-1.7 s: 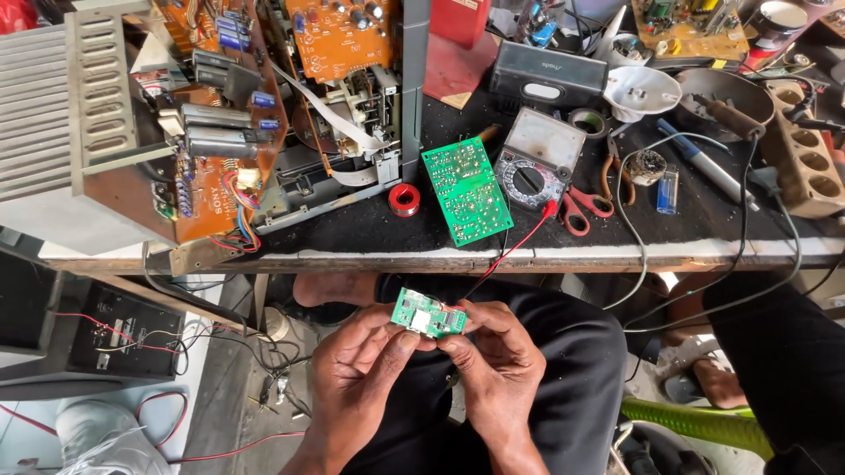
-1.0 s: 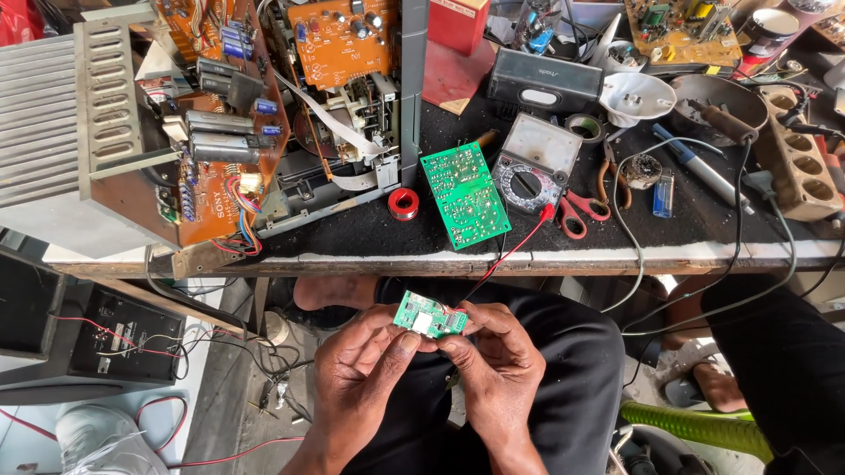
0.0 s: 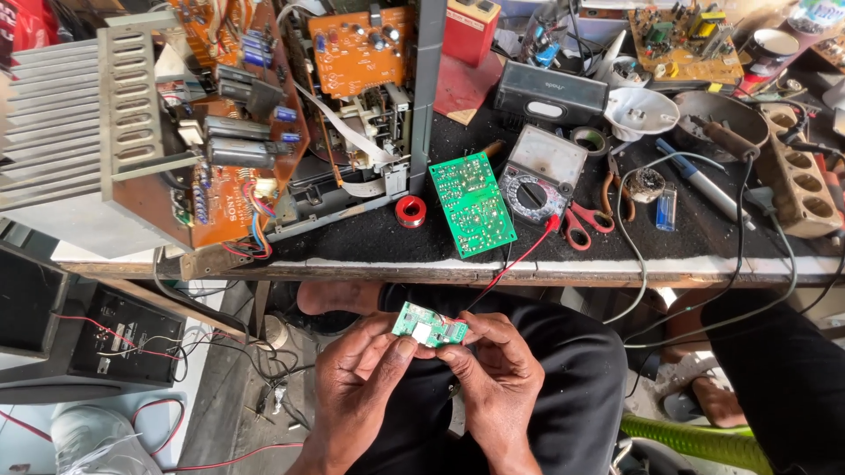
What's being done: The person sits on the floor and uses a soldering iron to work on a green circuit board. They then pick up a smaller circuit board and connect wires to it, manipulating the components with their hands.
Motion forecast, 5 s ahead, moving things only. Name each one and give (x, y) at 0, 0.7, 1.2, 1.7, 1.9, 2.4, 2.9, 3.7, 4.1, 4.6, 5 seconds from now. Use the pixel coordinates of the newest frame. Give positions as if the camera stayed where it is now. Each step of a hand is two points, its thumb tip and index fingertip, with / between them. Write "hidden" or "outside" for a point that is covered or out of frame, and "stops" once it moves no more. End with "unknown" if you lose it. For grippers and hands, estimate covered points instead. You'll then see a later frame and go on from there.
small green circuit board with attached wires: (429, 326) (374, 337) (359, 338) (334, 333) (323, 333) (346, 318) (409, 260) (445, 226) (449, 227) (442, 236) (444, 241)
left hand: (407, 344)/(421, 327) (352, 340)/(362, 335) (303, 366)/(314, 345) (279, 381)/(281, 330) (254, 375)/(261, 323) (304, 346)/(309, 315) (394, 271)/(397, 276) (428, 228)/(433, 230) (431, 226)/(435, 228) (435, 239)/(437, 231) (436, 245)/(442, 234)
right hand: (444, 351)/(466, 317) (367, 366)/(394, 327) (384, 360)/(396, 324) (371, 352)/(379, 308) (372, 345)/(375, 307) (374, 326)/(386, 288) (421, 275)/(438, 240) (480, 253)/(502, 238) (476, 254)/(492, 239) (467, 258)/(479, 245) (449, 267)/(478, 250)

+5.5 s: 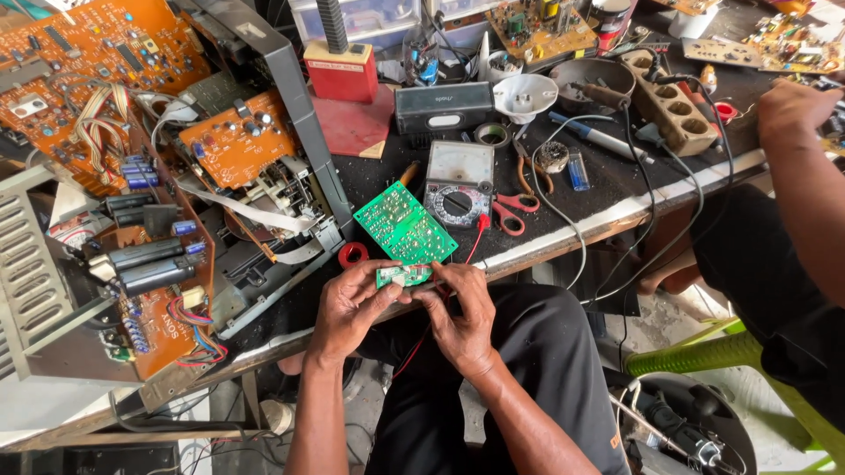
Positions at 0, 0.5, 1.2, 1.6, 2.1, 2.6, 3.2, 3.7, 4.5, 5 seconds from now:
left hand: (402, 289)/(402, 265) (409, 293)/(404, 260) (405, 292)/(402, 259) (406, 292)/(403, 259) (406, 293)/(402, 260) (406, 292)/(403, 260) (401, 288)/(400, 263) (399, 293)/(399, 272) (414, 302)/(406, 263) (410, 295)/(402, 261)
right hand: (416, 292)/(436, 263) (421, 284)/(434, 260) (425, 282)/(437, 260) (425, 282)/(436, 262) (426, 282)/(437, 261) (425, 282)/(436, 261) (437, 277)/(437, 265) (433, 283)/(432, 280) stops

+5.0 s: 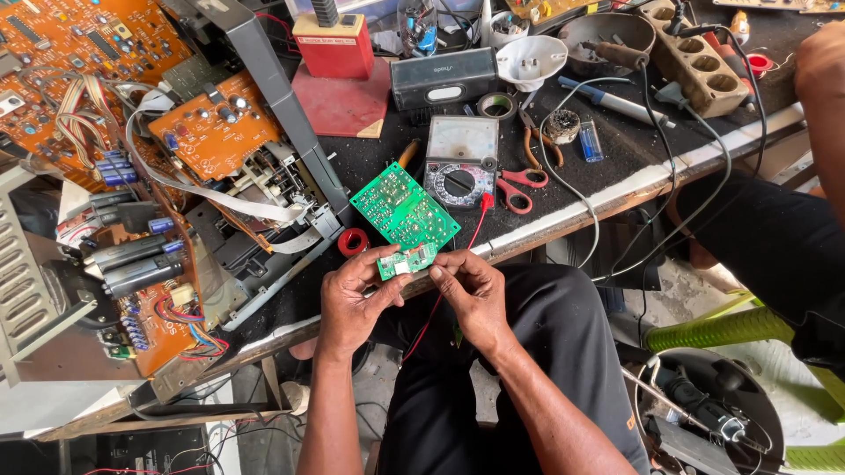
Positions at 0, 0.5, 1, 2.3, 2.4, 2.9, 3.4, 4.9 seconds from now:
small green circuit board with attached wires: (407, 263) (397, 255) (419, 281) (411, 263) stops
left hand: (410, 281)/(400, 247) (402, 272)/(391, 243) (422, 297)/(421, 269) (414, 280)/(403, 249) (415, 281)/(405, 247) (413, 279)/(403, 245) stops
right hand: (433, 268)/(432, 263) (421, 283)/(417, 275) (447, 269)/(444, 272) (429, 266)/(423, 277) (428, 264)/(422, 277) (428, 265)/(422, 277) (432, 267)/(424, 275) (417, 284)/(418, 271)

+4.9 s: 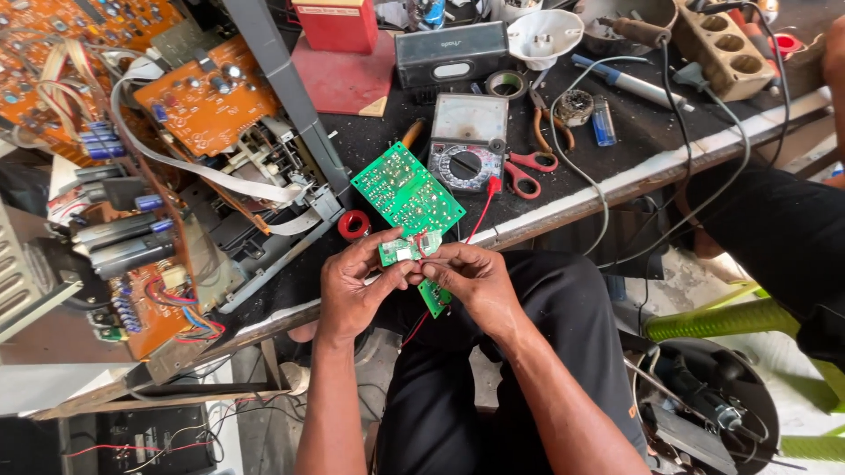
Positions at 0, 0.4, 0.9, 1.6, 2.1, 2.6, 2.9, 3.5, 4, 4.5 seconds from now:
left hand: (410, 266)/(400, 230) (411, 267)/(401, 230) (413, 266)/(404, 230) (413, 267)/(402, 230) (412, 266)/(401, 228) (410, 268)/(402, 236) (401, 261)/(404, 235) (392, 253)/(401, 234) (402, 267)/(397, 231) (404, 266)/(396, 235)
right hand: (419, 271)/(421, 257) (418, 272)/(419, 259) (418, 269)/(420, 257) (417, 269)/(418, 257) (417, 267)/(418, 257) (435, 253)/(428, 244) (434, 249)/(428, 250) (435, 248)/(429, 256) (445, 243)/(437, 252) (444, 244)/(437, 251)

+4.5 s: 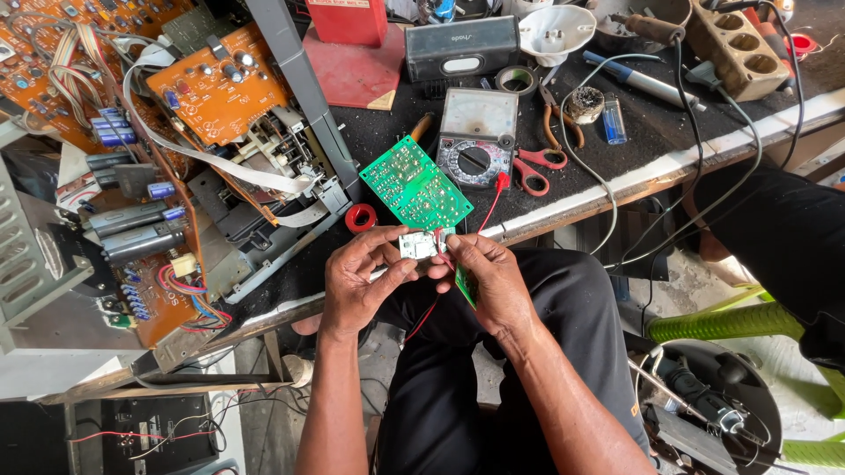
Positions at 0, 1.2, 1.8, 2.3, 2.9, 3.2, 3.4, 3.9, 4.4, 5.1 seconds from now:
right hand: (451, 240)/(443, 248) (449, 242)/(442, 239) (448, 246)/(445, 223) stops

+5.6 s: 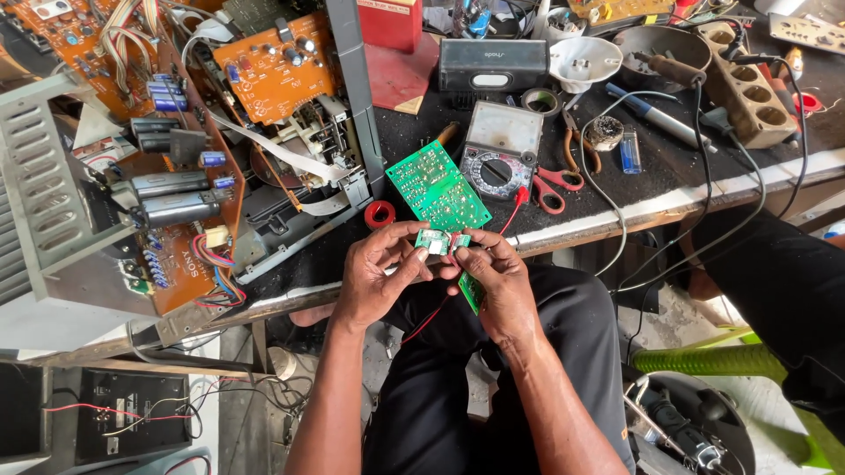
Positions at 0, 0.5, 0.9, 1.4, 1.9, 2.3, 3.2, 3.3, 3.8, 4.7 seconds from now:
right hand: (461, 252)/(464, 235) (461, 252)/(463, 234) (463, 250)/(463, 234) (463, 247)/(460, 243) (462, 247)/(456, 250) stops

